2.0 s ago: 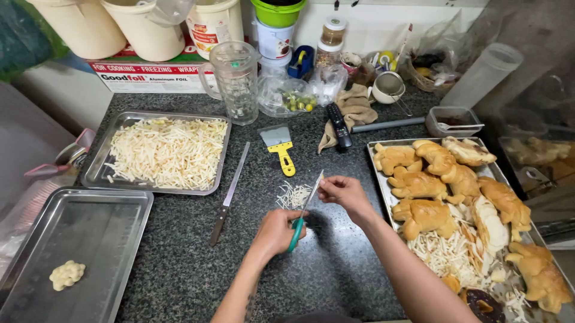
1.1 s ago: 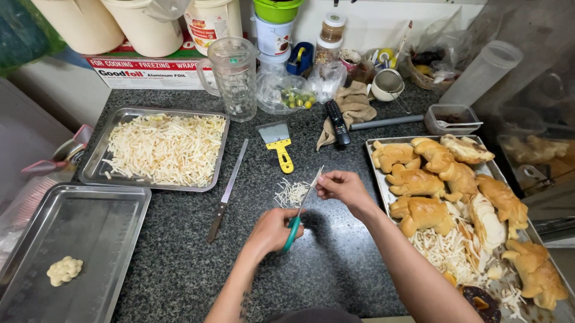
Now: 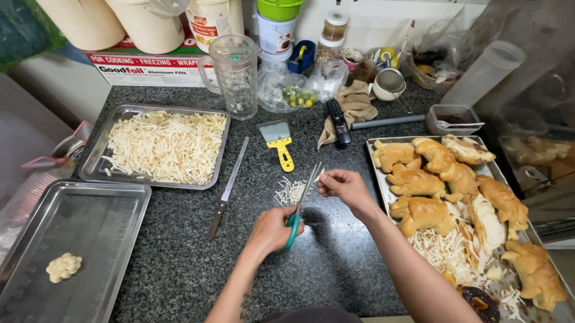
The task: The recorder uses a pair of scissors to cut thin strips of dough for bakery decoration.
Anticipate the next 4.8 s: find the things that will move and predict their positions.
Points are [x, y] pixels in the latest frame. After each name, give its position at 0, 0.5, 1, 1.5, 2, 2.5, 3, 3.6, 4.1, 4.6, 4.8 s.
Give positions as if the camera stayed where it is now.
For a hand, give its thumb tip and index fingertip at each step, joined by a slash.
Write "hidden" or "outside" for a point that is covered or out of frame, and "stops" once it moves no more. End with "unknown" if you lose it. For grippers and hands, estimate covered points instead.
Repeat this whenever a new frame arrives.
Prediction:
teal-handled scissors: [297, 211] [299, 213] [299, 214] [298, 218] [268, 224] [303, 231] [333, 240] [344, 237] [341, 228] [310, 223] [295, 216]
folded white bread slice: hidden hidden hidden hidden hidden hidden hidden [523, 235] [526, 230] [404, 173] [362, 179]
left hand: [306, 229]/[301, 214] [306, 230]/[304, 218] [303, 233]/[306, 218] [297, 238]/[301, 224] [270, 241]/[267, 228] [302, 247]/[301, 228] [332, 251]/[326, 232] [347, 248]/[338, 229] [340, 239]/[335, 225] [317, 236]/[305, 225] [301, 233]/[291, 217]
right hand: [321, 176]/[319, 178] [321, 178]/[319, 180] [321, 180]/[321, 182] [317, 187]/[318, 189] [324, 191]/[325, 182] [436, 224]/[437, 216] [529, 262]/[537, 257] [514, 242]/[537, 225] [534, 228]/[520, 223] [407, 166]/[396, 165] [358, 176]/[354, 173]

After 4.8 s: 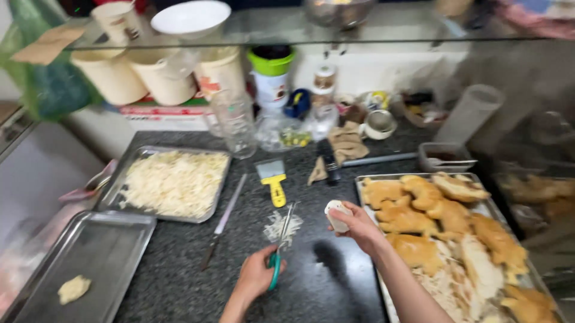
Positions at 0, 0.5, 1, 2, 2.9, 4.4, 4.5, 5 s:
teal-handled scissors: [279, 249] [272, 238] [279, 235] [272, 242] [278, 246] [278, 242] [278, 242] [280, 238]
folded white bread slice: [338, 215] [305, 215] [305, 220] [303, 226] [308, 227] [308, 223] stops
left hand: [282, 266]/[275, 251] [271, 255]/[270, 237] [279, 248]/[277, 234] [270, 259]/[273, 249] [278, 262]/[280, 247] [282, 258]/[281, 244] [280, 259]/[282, 244] [283, 254]/[285, 246]
right hand: [333, 212]/[331, 209] [298, 213]/[299, 210] [298, 219]/[296, 216] [296, 220]/[297, 218] [300, 223]/[299, 222] [297, 219]/[301, 219] stops

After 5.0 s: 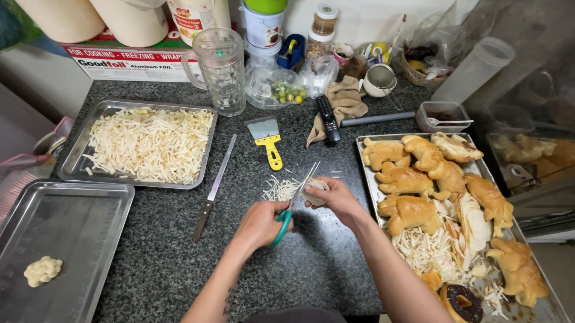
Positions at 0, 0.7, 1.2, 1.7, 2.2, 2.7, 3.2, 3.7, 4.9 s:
folded white bread slice: [316, 191] [322, 184] [321, 186] [317, 187] [321, 178] [322, 185] stops
left hand: [295, 226]/[294, 216] [293, 228]/[289, 209] [295, 227]/[293, 217] [297, 222]/[294, 212] [291, 225]/[285, 206] [299, 228]/[294, 210] [297, 227]/[293, 212] [296, 227]/[294, 217] [300, 227]/[295, 209]
right hand: [304, 187]/[308, 188] [312, 180]/[315, 178] [309, 183]/[312, 182] [304, 185]/[308, 185] [312, 175]/[315, 173] [311, 181]/[313, 180] [311, 180]/[312, 180] [309, 181]/[311, 182] [313, 179]/[314, 179]

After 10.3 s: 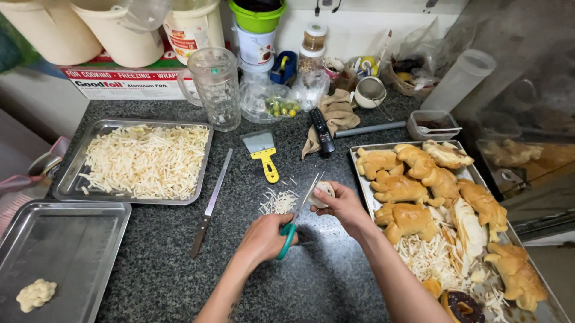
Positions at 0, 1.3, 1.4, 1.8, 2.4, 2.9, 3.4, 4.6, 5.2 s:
teal-handled scissors: [294, 222] [287, 232] [287, 232] [288, 236] [287, 232] [281, 232] [288, 235] [281, 232] [290, 233]
folded white bread slice: [322, 194] [316, 204] [318, 204] [317, 207] [309, 210] [318, 201] [317, 206] [320, 199] [318, 202]
left hand: [301, 240]/[298, 227] [286, 249]/[285, 226] [287, 249]/[285, 227] [292, 250]/[287, 233] [286, 253]/[287, 231] [283, 253]/[275, 227] [290, 256]/[286, 232] [290, 252]/[282, 230] [298, 251]/[290, 230]
right hand: [314, 190]/[315, 189] [311, 204]/[310, 205] [312, 204]/[310, 205] [311, 206]/[308, 206] [302, 210]/[301, 211] [315, 200]/[312, 199] [312, 206]/[309, 206] [315, 197]/[316, 196] [311, 200]/[312, 202]

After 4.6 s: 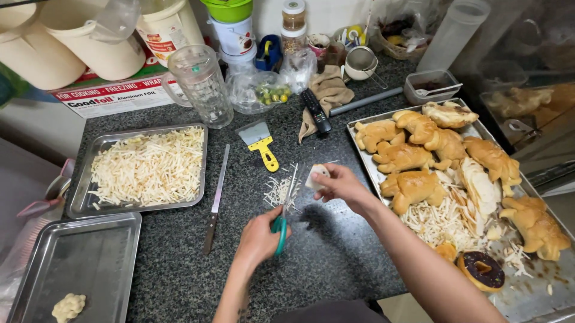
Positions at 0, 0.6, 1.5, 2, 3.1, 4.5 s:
teal-handled scissors: [283, 214] [291, 214] [291, 212] [292, 210] [293, 212] [293, 206]
left hand: [294, 232]/[284, 213] [300, 230]/[292, 211] [302, 228]/[293, 210] [301, 226]/[297, 210] [303, 225]/[295, 208] [306, 222]/[297, 208]
right hand: [311, 175]/[313, 175] [308, 179]/[309, 181] [305, 181]/[306, 183] [303, 183]/[305, 185] [311, 176]/[312, 176] [303, 185]/[305, 186]

